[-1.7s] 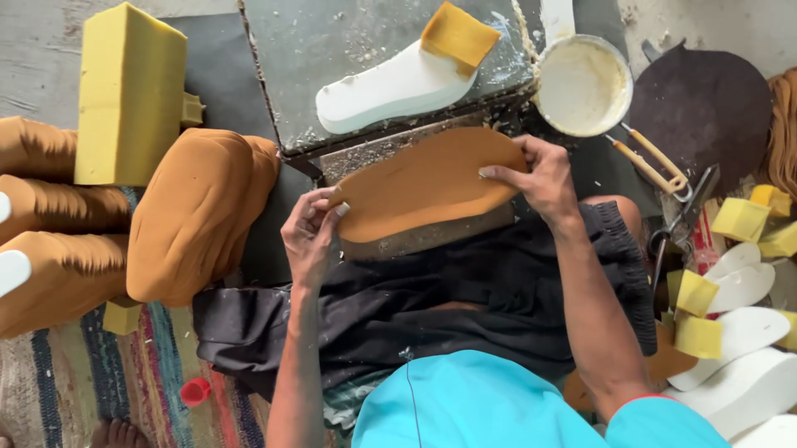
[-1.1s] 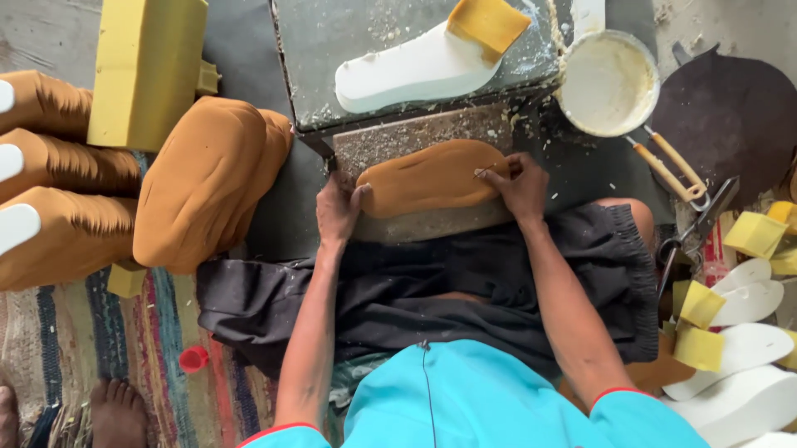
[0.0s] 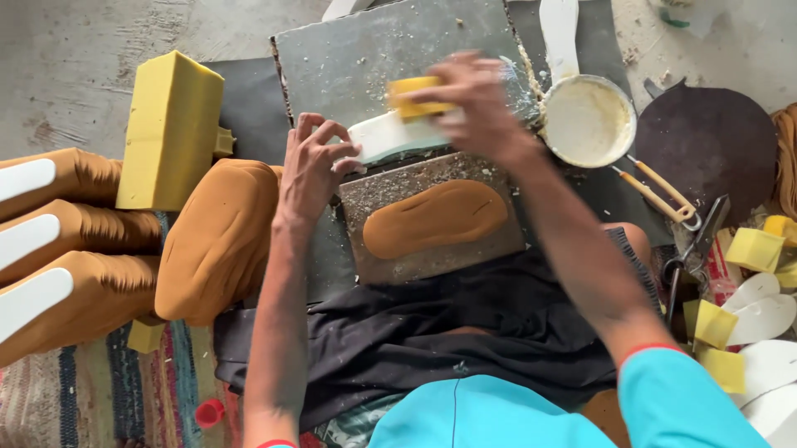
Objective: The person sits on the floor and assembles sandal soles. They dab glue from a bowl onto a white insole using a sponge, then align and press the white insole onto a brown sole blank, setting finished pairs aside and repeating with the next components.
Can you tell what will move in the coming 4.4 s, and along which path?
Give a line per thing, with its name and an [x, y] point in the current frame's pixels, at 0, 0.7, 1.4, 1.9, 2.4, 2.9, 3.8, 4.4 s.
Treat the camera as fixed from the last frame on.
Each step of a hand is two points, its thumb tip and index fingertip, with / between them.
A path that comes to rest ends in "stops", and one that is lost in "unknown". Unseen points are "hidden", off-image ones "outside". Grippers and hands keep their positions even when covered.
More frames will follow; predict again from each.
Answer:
yellow glue sponge: [418, 97] [603, 113] [530, 72] [459, 106] [423, 170] [548, 110] [484, 106] [484, 106]
white insole: [405, 128] [420, 121] [426, 116] [404, 143] [404, 143] [434, 111] [372, 220] [445, 224]
left hand: [357, 165]/[358, 148] [349, 166]/[356, 149] [363, 172]/[365, 152] [411, 97]/[410, 84] [409, 107]/[424, 75] [361, 156]/[365, 146] [284, 250]/[280, 247] [369, 247]/[350, 226]
right hand: [436, 118]/[419, 101] [602, 131]/[611, 113] [508, 109]/[513, 97] [471, 125]/[478, 99] [416, 203]/[414, 165] [535, 137]/[543, 100] [453, 185]/[452, 164] [508, 214]/[517, 199]

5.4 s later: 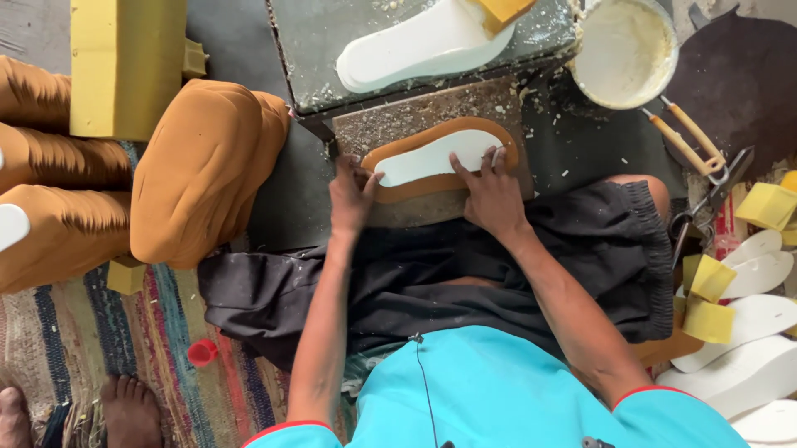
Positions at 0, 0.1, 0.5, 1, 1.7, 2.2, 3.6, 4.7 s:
yellow glue sponge: [502, 10] [502, 10] [502, 10] [502, 10] [502, 10] [502, 10] [502, 10] outside
brown sole blank: [196, 172] [196, 172] [196, 172] [196, 172] [90, 149] [434, 212] [435, 152] [458, 172]
white insole: [423, 45] [423, 45] [423, 45] [423, 45] [423, 45] [423, 45] [423, 45] [436, 30]
left hand: [382, 173]/[361, 159] [386, 178]/[377, 153] [362, 186]/[355, 149] [363, 181]/[350, 146] [162, 164]/[161, 149] [364, 247]/[363, 211] [349, 165]/[333, 159] [349, 95]/[349, 70]
right hand: [476, 194]/[452, 152] [475, 195]/[454, 154] [495, 144]/[501, 133] [484, 150]/[484, 140] [538, 158]/[549, 157] [496, 194]/[491, 170] [497, 134]/[517, 128] [586, 37]/[607, 1]

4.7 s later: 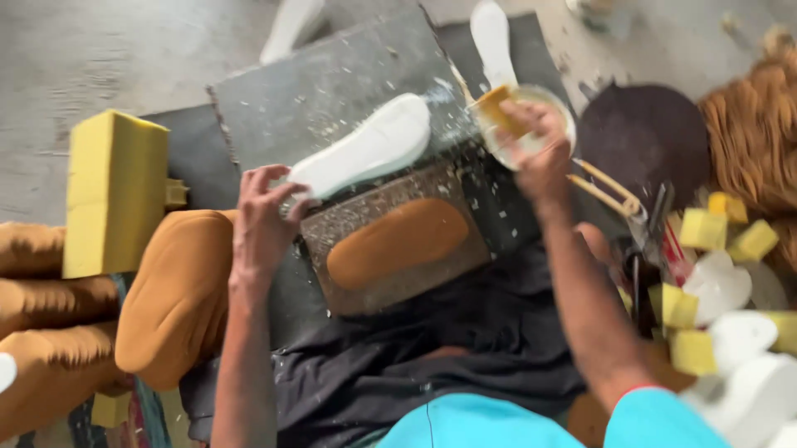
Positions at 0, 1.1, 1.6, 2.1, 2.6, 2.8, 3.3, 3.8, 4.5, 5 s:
yellow glue sponge: [501, 112] [351, 148] [344, 171] [460, 88] [391, 118] stops
white insole: [361, 149] [413, 124] [377, 137] [353, 140] [327, 269] [378, 276] [390, 233] [397, 234] [399, 234] [394, 227]
left hand: [310, 200]/[307, 181] [403, 118]/[448, 60] [306, 214]/[310, 179] [272, 175]/[269, 167] [240, 303]/[234, 293] [299, 303]/[287, 285] [322, 266]/[298, 247] [345, 256]/[324, 243] [352, 251]/[329, 240] [351, 286]/[329, 266]
right hand: [494, 128]/[501, 102] [346, 174]/[345, 153] [368, 195]/[346, 169] [453, 115]/[471, 86] [410, 222]/[407, 196] [444, 249]/[447, 227] [452, 212]/[460, 193] [449, 219]/[462, 209] [443, 256]/[414, 226] [465, 242]/[456, 229]

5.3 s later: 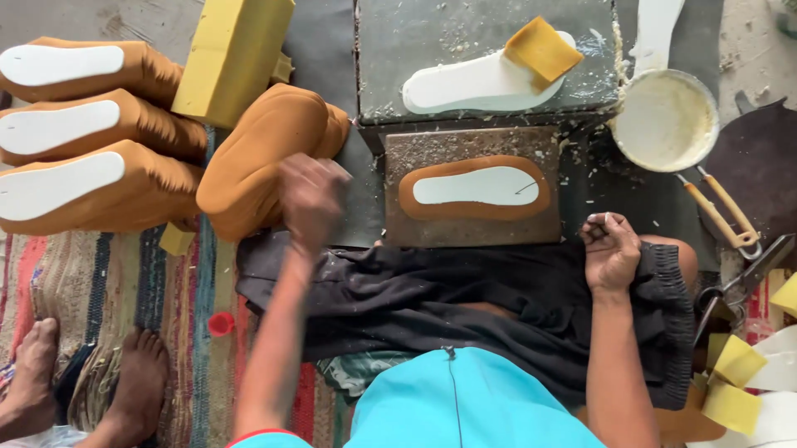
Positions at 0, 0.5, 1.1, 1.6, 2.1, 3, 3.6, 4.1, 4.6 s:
yellow glue sponge: [543, 51] [543, 51] [543, 51] [543, 51] [543, 51] [543, 51] [618, 58] [682, 121] [531, 36]
brown sole blank: [259, 158] [274, 151] [239, 152] [485, 259] [518, 192] [484, 197] [545, 182] stops
white insole: [483, 82] [483, 82] [483, 82] [483, 82] [483, 82] [483, 82] [492, 87] [496, 86] [473, 67]
left hand: [330, 173]/[318, 163] [274, 134]/[257, 129] [298, 150]/[293, 146] [405, 270]/[405, 241] [405, 205]/[404, 187] [405, 199]/[396, 192] [424, 124]/[413, 103] [416, 124]/[413, 102] [398, 112]/[418, 97]
right hand: [617, 224]/[608, 221] [585, 236]/[581, 236] [480, 261]/[498, 247] [542, 231]/[543, 233] [550, 190]/[559, 179] [533, 196]/[548, 187] [597, 91]/[618, 46] [672, 139]/[686, 111] [522, 74]/[516, 46]

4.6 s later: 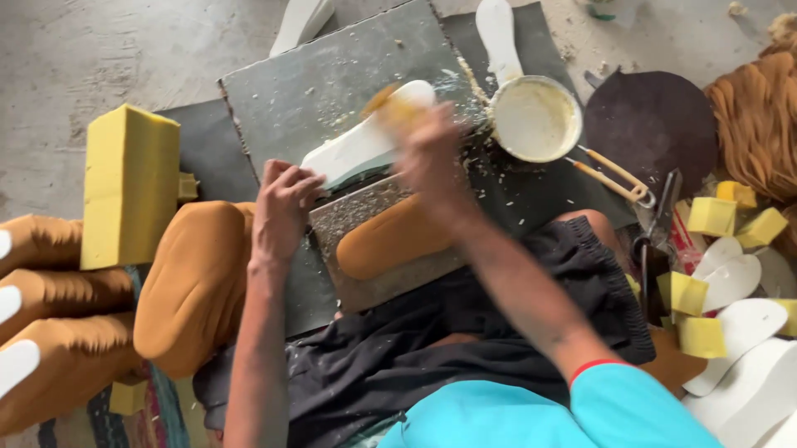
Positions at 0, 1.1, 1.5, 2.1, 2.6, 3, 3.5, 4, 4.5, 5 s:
yellow glue sponge: [396, 109] [346, 209] [402, 155] [432, 151] stops
brown sole blank: [193, 286] [193, 286] [193, 286] [193, 286] [193, 286] [193, 286] [193, 286] [193, 286] [193, 286] [209, 283]
white insole: [361, 143] [401, 141] [382, 142] [350, 219] [392, 322] [423, 237] [415, 252] stops
left hand: [313, 194]/[325, 177] [398, 110]/[413, 90] [327, 201]/[334, 179] [255, 287]/[250, 272] [307, 358]/[308, 339] [349, 275]/[326, 247] [362, 269]/[339, 256] [371, 273]/[353, 260] [328, 264]/[324, 255] [212, 256]/[209, 253]
right hand: [408, 135]/[394, 116] [364, 237]/[351, 204] [412, 176]/[397, 154] [431, 204]/[426, 163] [448, 270]/[446, 240] [489, 220]/[504, 198] [466, 240]/[478, 227] [459, 269]/[447, 247] [483, 256]/[480, 248] [500, 282]/[503, 278]

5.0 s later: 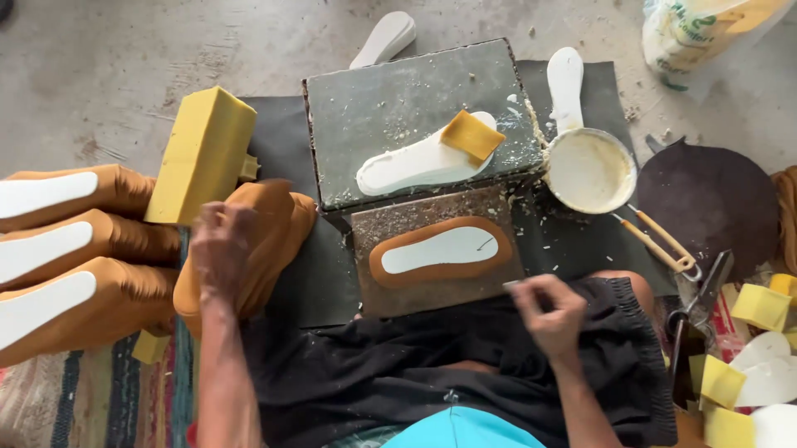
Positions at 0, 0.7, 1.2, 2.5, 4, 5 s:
yellow glue sponge: [472, 136] [472, 136] [472, 136] [554, 126] [505, 102] [490, 155]
brown sole blank: [252, 236] [457, 248] [449, 241] [437, 246] stops
white insole: [423, 161] [423, 161] [423, 161] [432, 147] [419, 149] [432, 148]
left hand: [249, 221]/[247, 218] [385, 262]/[383, 243] [373, 252]/[370, 234] [382, 194]/[369, 173] [388, 167]/[383, 139] [374, 190]/[377, 178]
right hand: [520, 287]/[523, 283] [516, 235]/[517, 224] [503, 234]/[511, 225] [554, 151]/[558, 118] [498, 128]/[499, 103] [485, 180]/[480, 152]

